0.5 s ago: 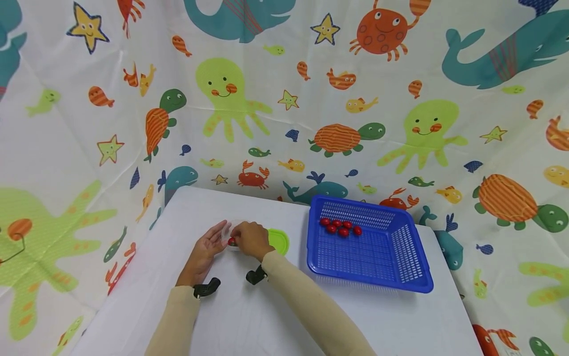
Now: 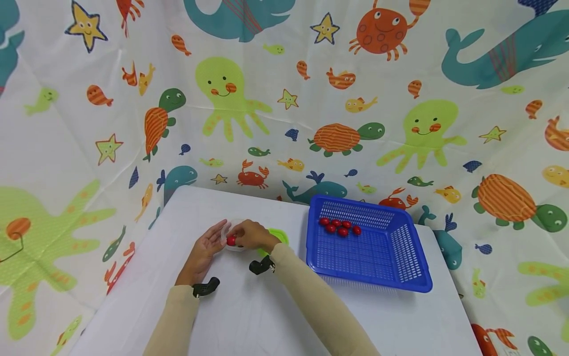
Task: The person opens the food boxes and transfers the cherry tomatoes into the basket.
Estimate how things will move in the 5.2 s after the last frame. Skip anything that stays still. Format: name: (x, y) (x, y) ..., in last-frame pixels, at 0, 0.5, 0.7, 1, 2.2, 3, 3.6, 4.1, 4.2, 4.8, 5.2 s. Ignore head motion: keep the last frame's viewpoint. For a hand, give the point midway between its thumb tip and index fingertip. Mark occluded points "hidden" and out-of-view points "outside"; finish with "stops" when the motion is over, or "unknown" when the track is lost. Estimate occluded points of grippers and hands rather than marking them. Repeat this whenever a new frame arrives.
red cherry tomato: (231, 240) (234, 237) (237, 233) (240, 232) (293, 219) (328, 222) (329, 226) (326, 229) (325, 230) (324, 235) (323, 234)
right hand: (225, 242) (226, 239) (230, 235) (235, 231) (286, 221) (322, 222) (324, 227) (321, 232) (321, 233) (319, 234) (314, 221)

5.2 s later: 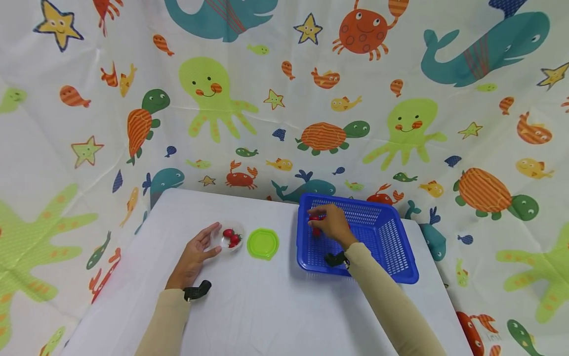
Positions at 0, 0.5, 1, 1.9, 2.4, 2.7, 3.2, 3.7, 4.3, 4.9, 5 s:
red cherry tomato: (228, 232) (228, 232) (228, 232) (228, 232) (228, 232) (222, 239) (222, 243) (220, 239) (225, 230) (245, 218) (249, 217)
right hand: (304, 219) (278, 212) (247, 219) (226, 228) (222, 232) (218, 236) (217, 243) (216, 242) (220, 233) (241, 220) (246, 219)

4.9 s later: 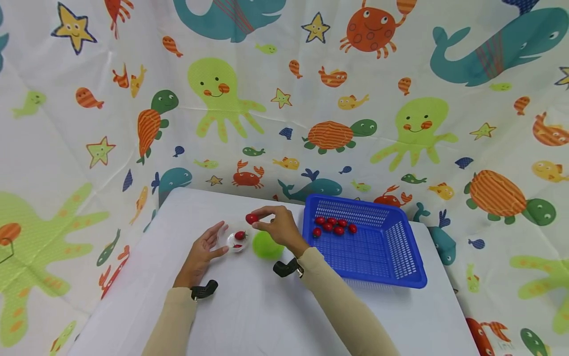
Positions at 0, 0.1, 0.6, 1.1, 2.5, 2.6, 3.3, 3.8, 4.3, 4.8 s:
red cherry tomato: (251, 218) (255, 217) (284, 215) (315, 216) (327, 230) (328, 231) (328, 236) stops
right hand: (246, 220) (251, 219) (280, 218) (311, 218) (324, 234) (324, 235) (321, 226) (290, 215) (256, 220) (237, 229)

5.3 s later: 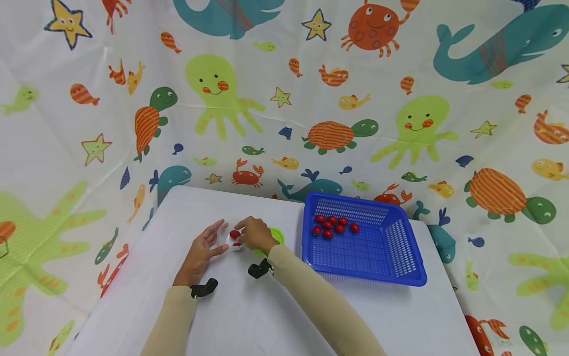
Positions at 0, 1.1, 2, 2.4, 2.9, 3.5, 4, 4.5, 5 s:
red cherry tomato with stem: (235, 234) (225, 236) (247, 221) (263, 217) (297, 214) (333, 222) (340, 229) (340, 233) (339, 238)
right hand: (230, 236) (219, 239) (239, 224) (256, 220) (290, 217) (326, 222) (334, 231) stops

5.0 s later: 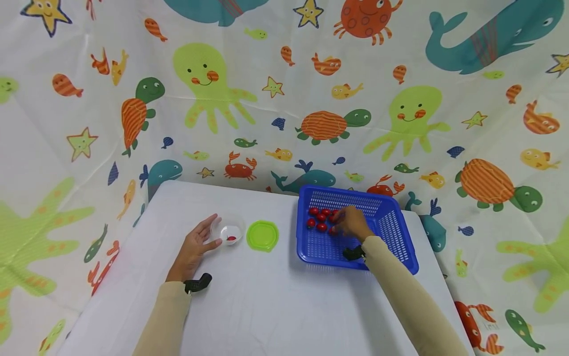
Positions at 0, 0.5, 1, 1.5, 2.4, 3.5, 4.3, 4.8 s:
right hand: (329, 226) (306, 209) (263, 208) (238, 215) (224, 233) (217, 234) (217, 238) (217, 239)

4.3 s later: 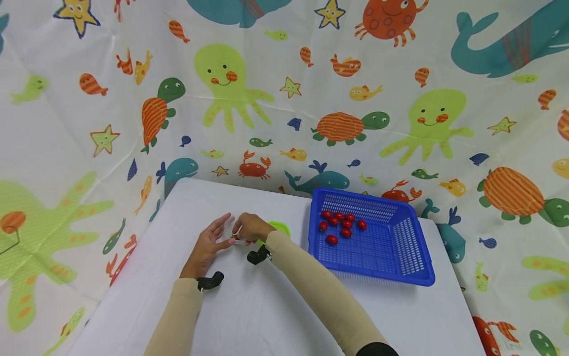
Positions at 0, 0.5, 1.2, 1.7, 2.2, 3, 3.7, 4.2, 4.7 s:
red cherry tomato: (236, 237) (237, 237) (238, 237) (237, 237) (236, 235) (243, 227) (282, 221) (326, 217) (348, 228)
right hand: (230, 237) (230, 238) (232, 238) (232, 238) (230, 237) (237, 230) (276, 222) (320, 220) (341, 226)

